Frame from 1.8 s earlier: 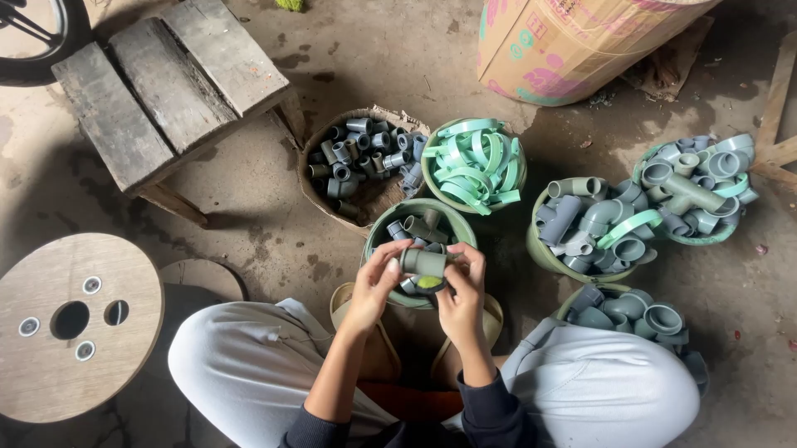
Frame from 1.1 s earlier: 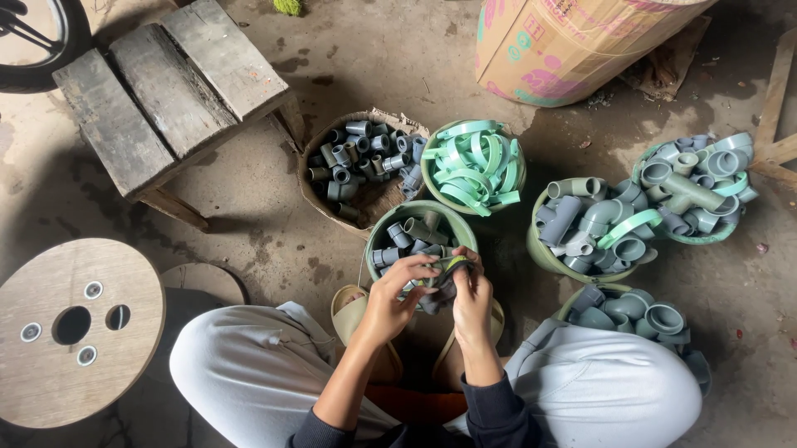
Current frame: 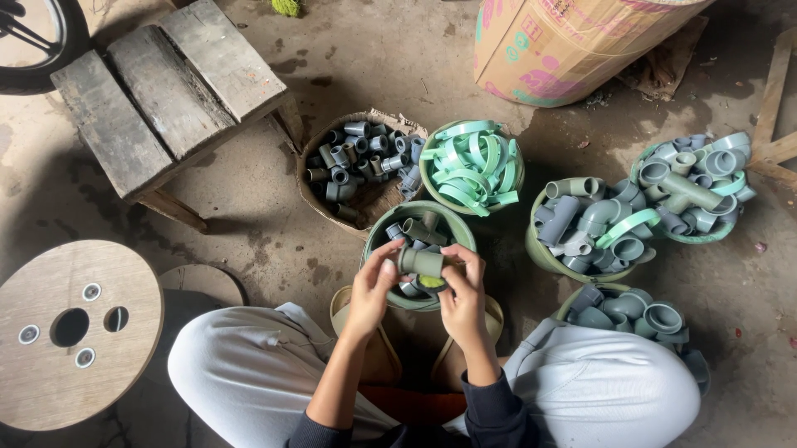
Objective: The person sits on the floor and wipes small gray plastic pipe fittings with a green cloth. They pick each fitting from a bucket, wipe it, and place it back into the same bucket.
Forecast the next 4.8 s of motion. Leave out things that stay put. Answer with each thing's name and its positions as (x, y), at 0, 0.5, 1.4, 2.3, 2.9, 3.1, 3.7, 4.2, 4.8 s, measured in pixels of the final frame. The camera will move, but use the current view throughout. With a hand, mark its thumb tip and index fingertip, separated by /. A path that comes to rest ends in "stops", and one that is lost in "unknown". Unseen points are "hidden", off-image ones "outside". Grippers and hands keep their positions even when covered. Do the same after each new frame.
green cloth: (431, 283) (445, 270) (406, 296) (432, 285) (444, 267) (453, 274) (506, 265) (472, 258) (458, 248)
olive-gray pipe coupling: (421, 263) (424, 275) (399, 280) (426, 262) (423, 270) (433, 264) (399, 242) stops
left hand: (392, 260)/(402, 239) (426, 288)/(424, 257) (381, 270)/(384, 235) (415, 276)/(408, 244) (434, 278)/(424, 258) (435, 275)/(426, 254) (400, 259)/(393, 255) (341, 209)/(337, 210) (345, 204)/(342, 205)
right hand: (432, 274)/(432, 279) (439, 268)/(437, 272) (407, 295)/(408, 284) (438, 269)/(441, 270) (455, 262)/(445, 265) (461, 261)/(451, 258) (530, 256)/(517, 245) (498, 244)/(488, 226) (470, 234)/(463, 223)

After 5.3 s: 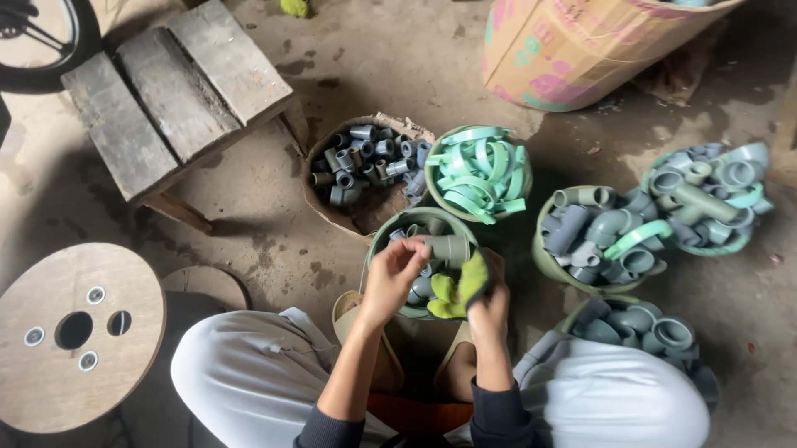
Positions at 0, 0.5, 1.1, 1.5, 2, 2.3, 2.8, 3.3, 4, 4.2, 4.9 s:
green cloth: (458, 289) (445, 296) (425, 294) (449, 284) (442, 291) (453, 294) (445, 291) (456, 285) (433, 294) (436, 295) (429, 297)
olive-gray pipe coupling: (446, 249) (439, 278) (425, 278) (435, 278) (438, 272) (440, 281) (439, 276) (422, 279) (423, 272) (431, 276) (423, 278)
left hand: (431, 251)/(429, 250) (439, 294)/(427, 264) (407, 270)/(413, 274) (435, 295)/(443, 273) (423, 283)/(417, 260) (436, 296)/(443, 273) (428, 288)/(420, 263) (403, 276)/(408, 262) (398, 269)/(411, 269) (423, 288)/(421, 259) (397, 271)/(408, 261)
right hand: (477, 264)/(478, 256) (464, 285)/(461, 281) (429, 288)/(433, 292) (457, 279)/(449, 284) (450, 282)/(453, 285) (466, 270)/(449, 280) (448, 280)/(450, 283) (466, 273)/(469, 257) (445, 286)/(440, 286) (432, 285)/(444, 279) (433, 291)/(440, 302)

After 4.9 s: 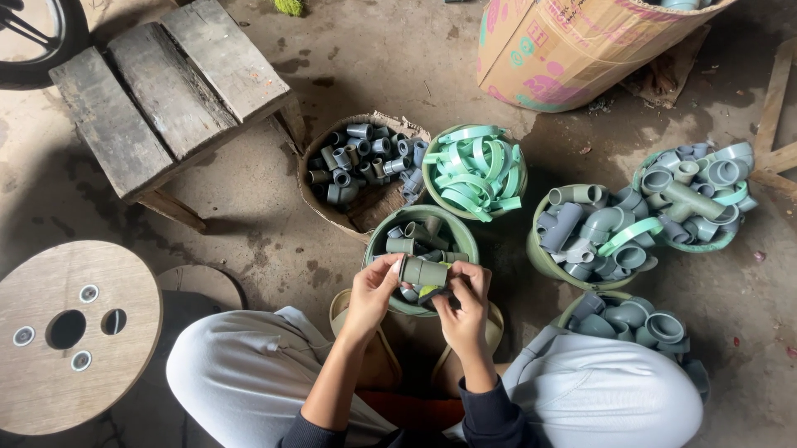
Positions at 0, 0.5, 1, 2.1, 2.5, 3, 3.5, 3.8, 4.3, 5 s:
green cloth: (431, 291) (460, 279) (431, 293) (440, 286) (446, 300) (440, 288) (433, 283) (468, 282) (508, 278) (478, 268)
olive-gray pipe coupling: (425, 273) (440, 285) (423, 275) (427, 283) (431, 288) (410, 274) (425, 267) (419, 259) (450, 246) (450, 246)
left hand: (400, 264)/(410, 255) (442, 303)/(444, 277) (403, 266)/(412, 262) (433, 301)/(429, 270) (444, 312)/(433, 258) (409, 279)/(415, 262) (419, 276)/(413, 258) (417, 274)/(407, 250) (404, 266)/(399, 255) (345, 199)/(326, 190)
right hand: (435, 285)/(441, 296) (471, 274)/(463, 268) (443, 283)/(440, 290) (437, 284)/(439, 277) (445, 278)/(435, 276) (430, 286)/(435, 278) (430, 277)/(438, 281) (491, 271)/(485, 259) (536, 266)/(527, 257) (493, 255)/(479, 240)

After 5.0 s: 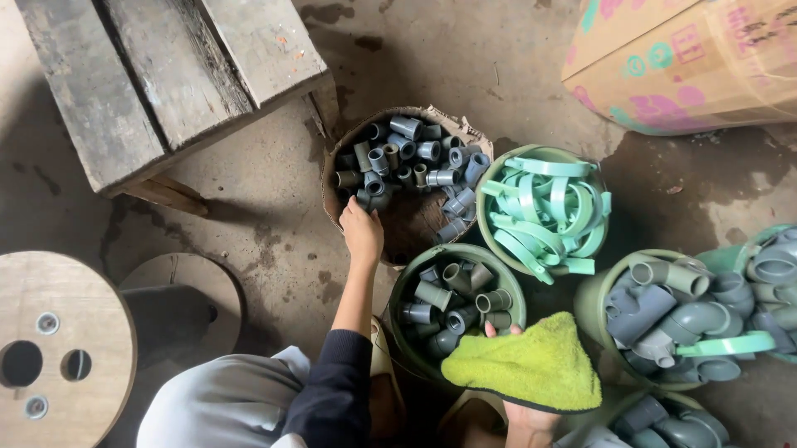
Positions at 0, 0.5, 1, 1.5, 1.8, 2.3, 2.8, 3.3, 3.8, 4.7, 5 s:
green cloth: (529, 365) (515, 357) (517, 424) (509, 407) (510, 419) (486, 441) (503, 440) outside outside (513, 417) (539, 428)
gray pipe elbow: (375, 198) (422, 221) outside outside outside outside outside outside outside outside outside
left hand: (374, 213)/(353, 199) (411, 225)/(406, 227) outside/(550, 411) (487, 423)/(484, 380) outside/(504, 414) outside/(504, 435) (436, 386)/(466, 363) outside/(524, 436) (479, 433)/(471, 376) outside (455, 424)/(458, 382)
right hand: (552, 353)/(538, 328) (529, 348)/(516, 324) (544, 408)/(532, 378) (504, 405)/(517, 384) (550, 407)/(539, 380) (501, 414)/(497, 405) (484, 431)/(497, 435) (564, 433)/outside (516, 428)/(514, 436) (528, 386)/(501, 393) (543, 436)/(532, 397)

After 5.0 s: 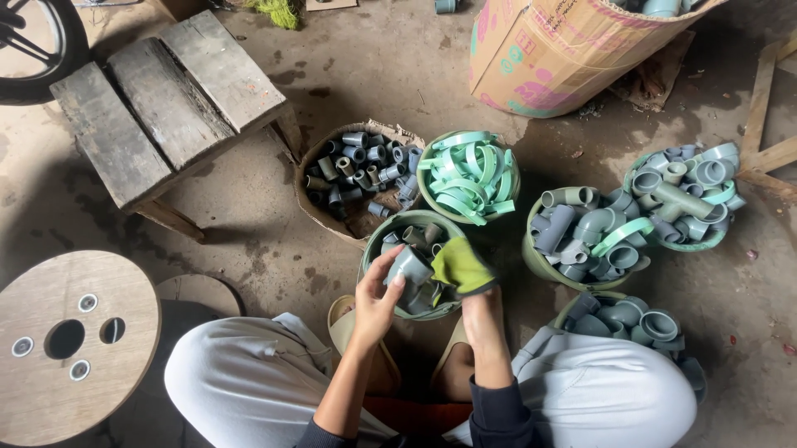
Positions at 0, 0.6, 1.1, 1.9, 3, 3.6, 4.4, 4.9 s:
green cloth: (462, 268) (442, 291) (435, 289) (464, 277) (464, 284) (416, 268) (429, 277) (422, 306)
gray pipe elbow: (410, 274) (417, 283) (414, 273) (437, 281) (423, 273) (387, 252) (402, 257) (418, 270)
left hand: (403, 276)/(400, 248) (416, 298)/(430, 270) (415, 282)/(408, 262) (440, 307)/(440, 273) (420, 288)/(390, 273) (371, 270)/(373, 253) (403, 275)/(394, 244) (403, 282)/(413, 250)
right hand: (463, 268)/(454, 251) (429, 278)/(425, 302) (433, 278)/(434, 290) (460, 268)/(452, 285) (485, 263)/(468, 275) (391, 298)/(391, 272) (417, 296)/(409, 298) (439, 286)/(427, 276)

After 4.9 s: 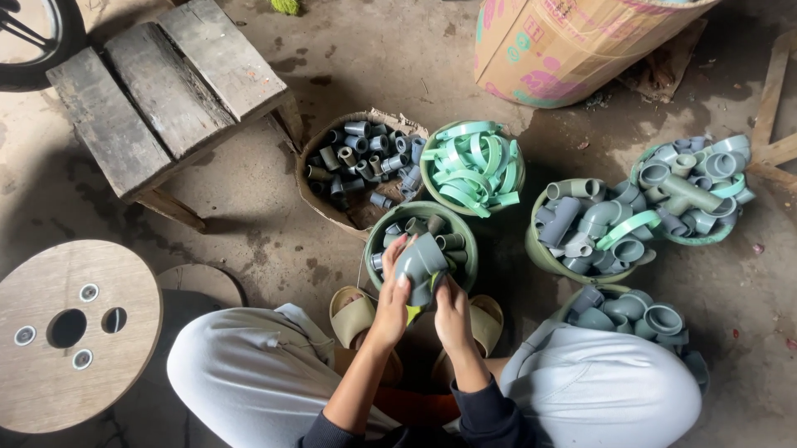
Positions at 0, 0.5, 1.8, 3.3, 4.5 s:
green cloth: (423, 299) (464, 273) (461, 259) (440, 298) (432, 302)
gray pipe elbow: (420, 263) (402, 247) (407, 257) hidden hidden
small blue-gray pipe adapter: (381, 200) (381, 200) (380, 193) (427, 270) (422, 271)
left hand: (405, 276)/(415, 243) (392, 255)/(387, 251) (380, 211)/(372, 196) (421, 278)/(418, 258) (419, 280)/(419, 262)
right hand: (441, 279)/(428, 268) (522, 256)/(523, 255) (491, 247)/(487, 235) (441, 272)/(450, 269) (442, 277)/(444, 277)

